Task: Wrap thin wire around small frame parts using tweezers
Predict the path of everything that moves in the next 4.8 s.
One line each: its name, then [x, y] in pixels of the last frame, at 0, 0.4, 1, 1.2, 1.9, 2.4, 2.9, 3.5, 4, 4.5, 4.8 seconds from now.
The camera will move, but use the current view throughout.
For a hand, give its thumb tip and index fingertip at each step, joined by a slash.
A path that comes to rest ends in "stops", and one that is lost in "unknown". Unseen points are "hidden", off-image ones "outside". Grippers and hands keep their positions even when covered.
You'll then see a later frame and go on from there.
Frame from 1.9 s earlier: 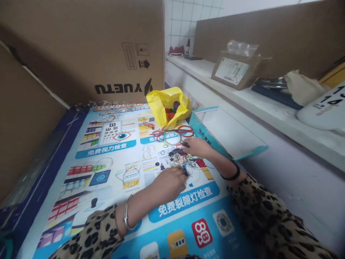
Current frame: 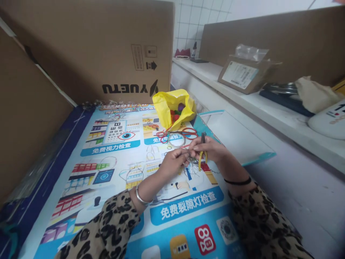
yellow-handled needle-nose pliers: [203, 146] [193, 151] [199, 150] [197, 148] [190, 154] [192, 152] [184, 150] [177, 156] [199, 150] [162, 146] [156, 140]
thin wire strand: hidden [179, 154] [178, 155] [177, 156] [159, 161] [142, 156] [135, 154] [130, 152] [131, 151] [141, 151] [134, 149]
left hand: [190, 154]/[192, 156] [179, 152]/[179, 156] [174, 153]/[174, 156] [172, 155]/[171, 159] [156, 161]/[156, 165] [139, 154]/[142, 157] [131, 152]/[135, 155] [126, 149]/[130, 153] [127, 149]/[130, 152] [128, 152]/[129, 156] [123, 153]/[125, 157]
right hand: [194, 148]/[190, 150] [185, 157]/[182, 155] [189, 155]/[191, 157] [189, 151]/[192, 154] [188, 159]/[190, 157] [191, 158]/[193, 157] [183, 153]/[185, 152] [179, 160]/[180, 158] [186, 148]/[190, 148] [155, 152]/[159, 150] [145, 143]/[154, 143]

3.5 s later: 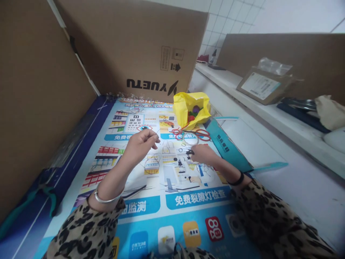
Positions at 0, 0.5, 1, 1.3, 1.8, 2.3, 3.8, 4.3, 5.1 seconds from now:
yellow-handled needle-nose pliers: [191, 153] [216, 149] [182, 141] [178, 134] [177, 165] [169, 140] [173, 138] [171, 141] [172, 140]
thin wire strand: [160, 140] [160, 139] [164, 142] [158, 139] [153, 149] [153, 142] [157, 139] [156, 141] [158, 142]
left hand: [157, 137]/[158, 141] [158, 137]/[158, 141] [155, 140]/[155, 144] [150, 141]/[151, 144] [143, 138]/[144, 141] [149, 141]/[149, 145] [154, 138]/[155, 143] [154, 140]/[155, 143] [157, 141]/[156, 146]
right hand: [193, 156]/[194, 155] [204, 146]/[207, 146] [175, 145]/[178, 144] [169, 135]/[175, 137] [169, 167]/[170, 170] [157, 142]/[156, 145] [160, 139]/[160, 143] [158, 142]/[159, 145] [161, 141]/[161, 143]

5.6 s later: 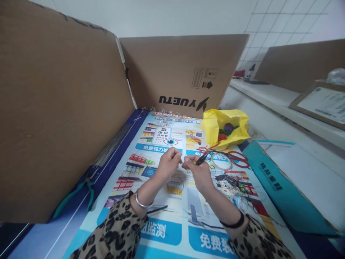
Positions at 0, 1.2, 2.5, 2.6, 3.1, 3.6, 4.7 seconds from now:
yellow-handled needle-nose pliers: [200, 160] [198, 163] [186, 172] stops
left hand: [181, 153]/[180, 158] [180, 153]/[180, 158] [176, 146]/[177, 150] [177, 146]/[176, 150] [178, 147]/[178, 152] [181, 152]/[178, 151] [179, 149]/[176, 149]
right hand: [185, 158]/[186, 161] [184, 161]/[183, 163] [185, 168]/[183, 182] [186, 168]/[183, 182] [185, 169]/[183, 183] [184, 170]/[183, 183] [185, 170]/[186, 185]

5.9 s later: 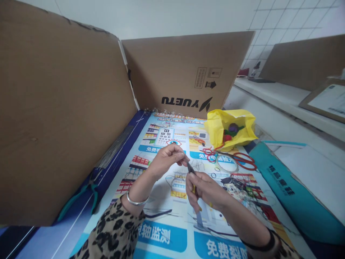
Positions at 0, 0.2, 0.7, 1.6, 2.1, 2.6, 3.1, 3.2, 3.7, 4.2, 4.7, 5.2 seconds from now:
yellow-handled needle-nose pliers: [192, 175] [193, 173] [197, 170] [200, 170] [199, 170] [188, 176] [187, 174] [187, 174] [188, 174] [182, 183] [186, 178] [187, 176]
thin wire strand: [188, 160] [188, 159] [186, 155] [193, 163] [192, 160] [179, 149] [183, 157] [183, 158] [183, 161] [177, 169] [179, 165] [181, 162]
left hand: [185, 154]/[183, 155] [184, 153]/[184, 156] [183, 152]/[185, 156] [192, 162]/[194, 166] [191, 159]/[189, 163] [179, 148]/[180, 153] [184, 154]/[184, 158] [184, 155]/[184, 157] [184, 157]/[185, 162] stops
right hand: [190, 174]/[190, 189] [190, 173]/[190, 188] [191, 169]/[193, 180] [190, 170]/[193, 173] [191, 171]/[193, 174] [184, 176]/[183, 189] [183, 175]/[184, 188] [183, 175]/[184, 188] [184, 174]/[186, 188] [177, 187]/[186, 195] [181, 179]/[186, 190] [183, 175]/[186, 187]

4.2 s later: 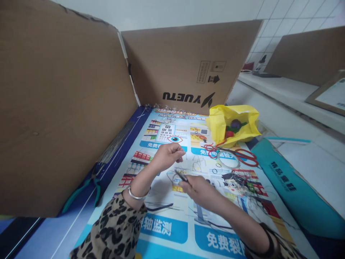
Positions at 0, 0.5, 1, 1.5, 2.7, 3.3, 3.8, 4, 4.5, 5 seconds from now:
yellow-handled needle-nose pliers: [183, 178] [187, 174] [189, 171] [191, 167] [192, 165] [191, 165] [190, 168] [191, 168] [194, 168] [194, 171]
thin wire strand: [178, 164] [181, 160] [183, 158] [188, 155] [188, 154] [185, 157] [185, 161] [185, 161] [187, 159] [187, 162]
looped wire frame: [176, 174] [176, 174] [177, 174] [180, 175] [181, 176] [181, 177] [182, 179] [182, 179] [181, 176] [181, 176]
left hand: [184, 153]/[183, 157] [184, 152]/[183, 157] [185, 152]/[184, 157] [187, 150]/[188, 155] [187, 155]/[190, 156] [182, 155]/[184, 157] [188, 158]/[193, 158] [191, 158]/[193, 160] [186, 153]/[186, 159] [188, 156]/[187, 161]
right hand: [179, 182]/[187, 190] [183, 174]/[187, 184] [184, 170]/[187, 182] [187, 167]/[188, 180] [189, 166]/[191, 178] [190, 169]/[195, 171] [189, 171]/[193, 174] [188, 171]/[193, 177] [191, 173]/[194, 182] [190, 175]/[196, 185]

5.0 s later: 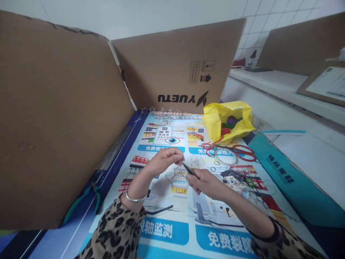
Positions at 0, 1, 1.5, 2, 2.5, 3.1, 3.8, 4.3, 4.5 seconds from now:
yellow-handled needle-nose pliers: [190, 171] [190, 172] [190, 173] [190, 174] [191, 172] [194, 166] [193, 165] [196, 165] [196, 167]
thin wire strand: [183, 163] [183, 164] [182, 165] [182, 166] [182, 164] [186, 156] [188, 155] [184, 161] [185, 163]
right hand: [186, 175]/[193, 185] [185, 176]/[193, 185] [186, 178]/[194, 186] [185, 178]/[195, 185] [186, 176]/[195, 183] [189, 168]/[195, 176] [188, 166]/[187, 178] [196, 168]/[199, 166] [199, 168]/[201, 167]

